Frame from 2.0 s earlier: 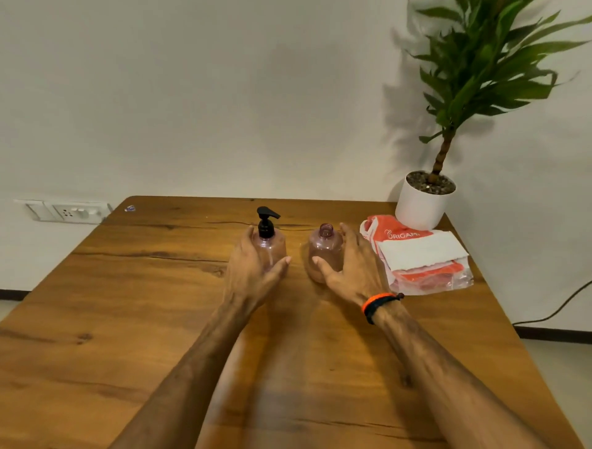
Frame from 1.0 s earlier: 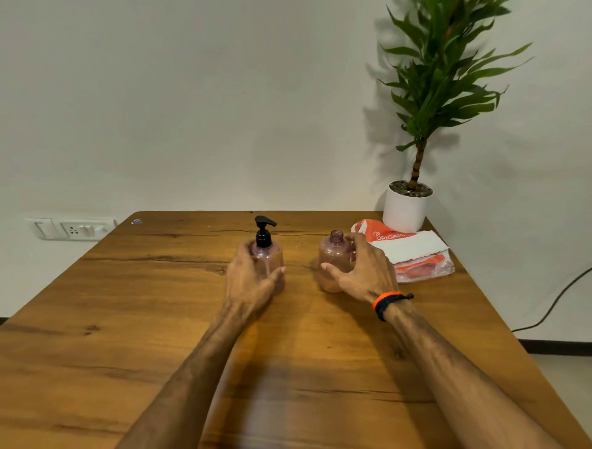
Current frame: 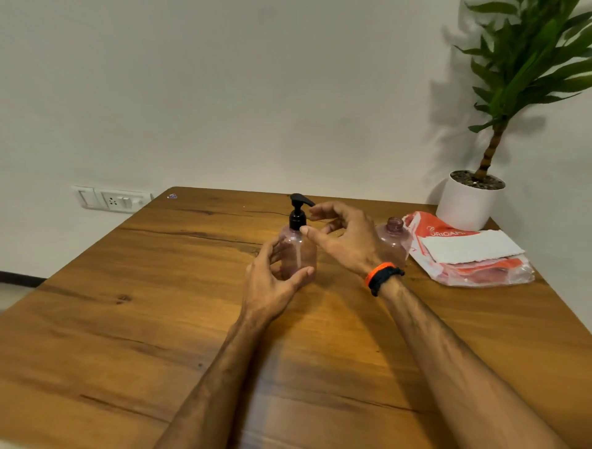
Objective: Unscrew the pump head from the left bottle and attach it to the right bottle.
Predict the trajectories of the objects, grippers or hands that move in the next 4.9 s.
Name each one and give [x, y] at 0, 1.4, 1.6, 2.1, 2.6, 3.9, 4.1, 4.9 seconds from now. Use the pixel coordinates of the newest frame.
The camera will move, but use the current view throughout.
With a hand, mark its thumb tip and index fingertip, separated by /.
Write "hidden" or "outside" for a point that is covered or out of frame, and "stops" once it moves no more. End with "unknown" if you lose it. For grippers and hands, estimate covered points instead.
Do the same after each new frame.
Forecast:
right hand: [302, 226]/[310, 210] [281, 222]/[301, 210] [288, 222]/[292, 211] [288, 220]/[291, 209] [287, 222]/[291, 210] [282, 221]/[297, 208] [290, 221]/[291, 209] [284, 223]/[299, 209]

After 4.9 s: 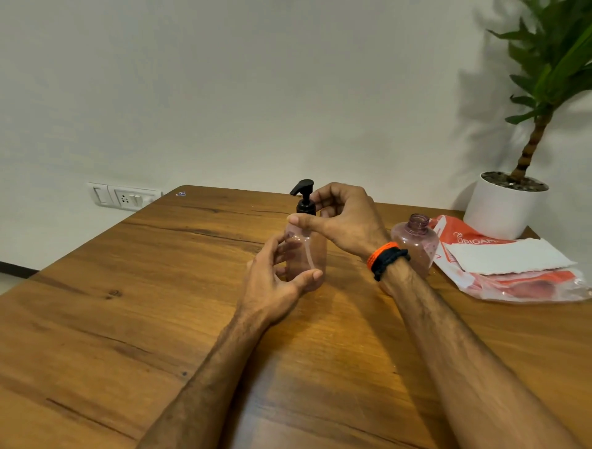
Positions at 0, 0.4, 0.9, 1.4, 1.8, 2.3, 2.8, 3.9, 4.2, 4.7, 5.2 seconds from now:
black pump head with tube: [306, 200] [310, 185] [315, 177] [325, 164] [385, 110] [492, 106] [466, 133] [423, 205] [422, 207] stops
left hand: [321, 270]/[294, 229] [320, 271]/[293, 226] [321, 272]/[291, 225] [321, 273]/[292, 227] [329, 263]/[276, 206] [453, 269]/[387, 207] [435, 282]/[393, 232] stops
right hand: [288, 215]/[307, 201] [298, 198]/[304, 183] [301, 191]/[311, 176] [311, 172]/[321, 159] [371, 117]/[381, 107] [475, 113]/[489, 97] [452, 144]/[459, 130] [405, 222]/[426, 207] [414, 231]/[415, 206] stops

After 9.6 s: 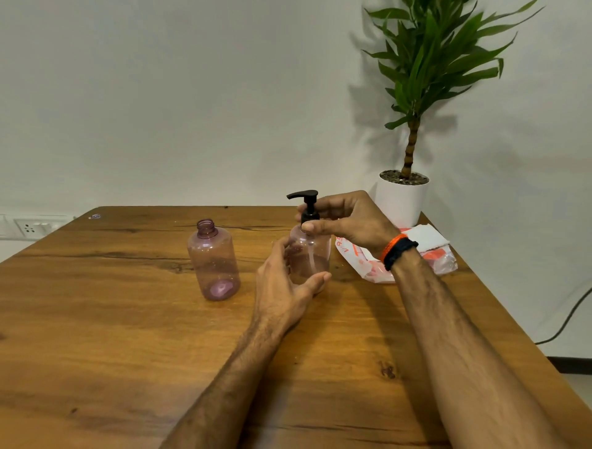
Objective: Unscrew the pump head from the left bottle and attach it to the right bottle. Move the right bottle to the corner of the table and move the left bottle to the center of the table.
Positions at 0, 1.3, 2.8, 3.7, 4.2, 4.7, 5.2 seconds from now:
empty translucent purple bottle: [214, 262] [214, 262] [217, 256] [373, 265] [477, 277] [485, 285] [473, 289]
left hand: [331, 273]/[294, 233] [331, 283]/[288, 231] [172, 322]/[161, 305] [319, 313]/[303, 295] [378, 322]/[357, 300] [379, 323]/[357, 301] [351, 306]/[330, 285]
right hand: [310, 228]/[304, 209] [317, 237]/[332, 217] [185, 279]/[232, 242] [339, 277]/[380, 244] [441, 284]/[485, 260] [442, 287]/[499, 258] [424, 263]/[468, 228]

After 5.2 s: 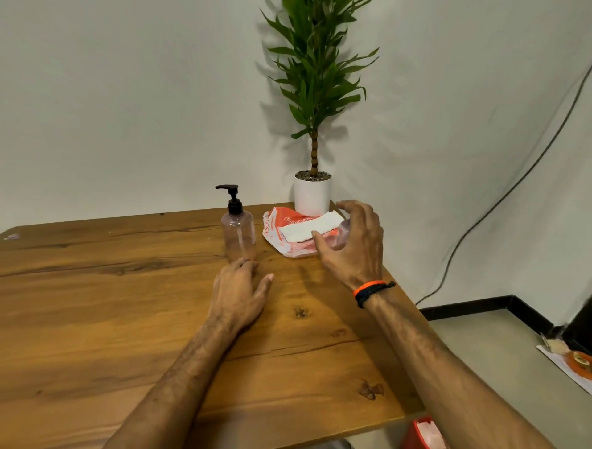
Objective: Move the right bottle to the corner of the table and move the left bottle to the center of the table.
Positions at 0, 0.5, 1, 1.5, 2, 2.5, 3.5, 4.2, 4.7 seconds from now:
black pump head with tube: [234, 201] [234, 201] [233, 201] [229, 212] [219, 242] [217, 251] [211, 256] [209, 254] [200, 275]
translucent purple bottle with liquid: [239, 236] [239, 236] [236, 237] [239, 252] [249, 278] [252, 283] [248, 286] [246, 284] [241, 298]
left hand: [271, 274]/[257, 263] [183, 291]/[170, 281] [179, 289]/[169, 280] [178, 290]/[169, 280] [144, 304]/[136, 295] [102, 317]/[91, 310] stops
right hand: [313, 233]/[338, 206] [223, 230]/[244, 182] [213, 235]/[232, 180] [216, 244]/[223, 186] [220, 281]/[201, 218] [224, 290]/[197, 231] [221, 293]/[194, 240] [214, 294]/[190, 234] [210, 308]/[173, 249]

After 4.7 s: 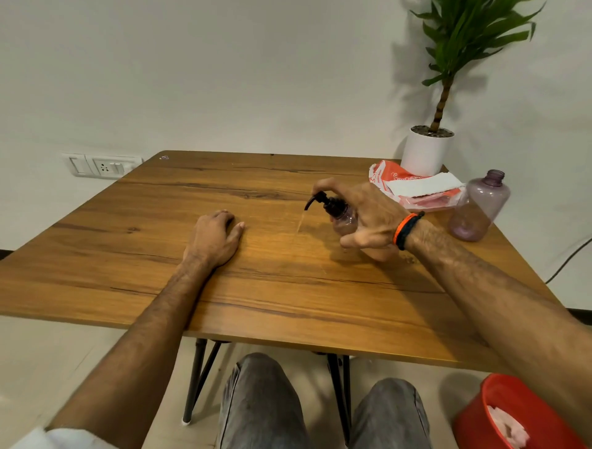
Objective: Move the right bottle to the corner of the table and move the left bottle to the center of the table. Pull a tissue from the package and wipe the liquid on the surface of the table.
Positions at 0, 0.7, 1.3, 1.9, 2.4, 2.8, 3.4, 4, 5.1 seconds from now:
black pump head with tube: [330, 204] [345, 176] [357, 170] [350, 164] [321, 138] stops
translucent purple bottle with liquid: [361, 232] [359, 219] [351, 211] [348, 206] [321, 175] stops
left hand: [242, 225]/[231, 221] [242, 224]/[232, 219] [242, 224]/[232, 220] [241, 224]/[232, 219] [240, 224]/[231, 218] [240, 224]/[232, 217] [256, 218]/[249, 213] [395, 184]/[389, 181] [401, 183]/[396, 179]
right hand: [333, 235]/[310, 177] [336, 209]/[337, 149] [327, 200]/[370, 147] [330, 218]/[356, 187] [306, 186]/[331, 163] [315, 186]/[343, 165] [377, 222]/[395, 237] [385, 223]/[402, 236] [386, 219]/[404, 232]

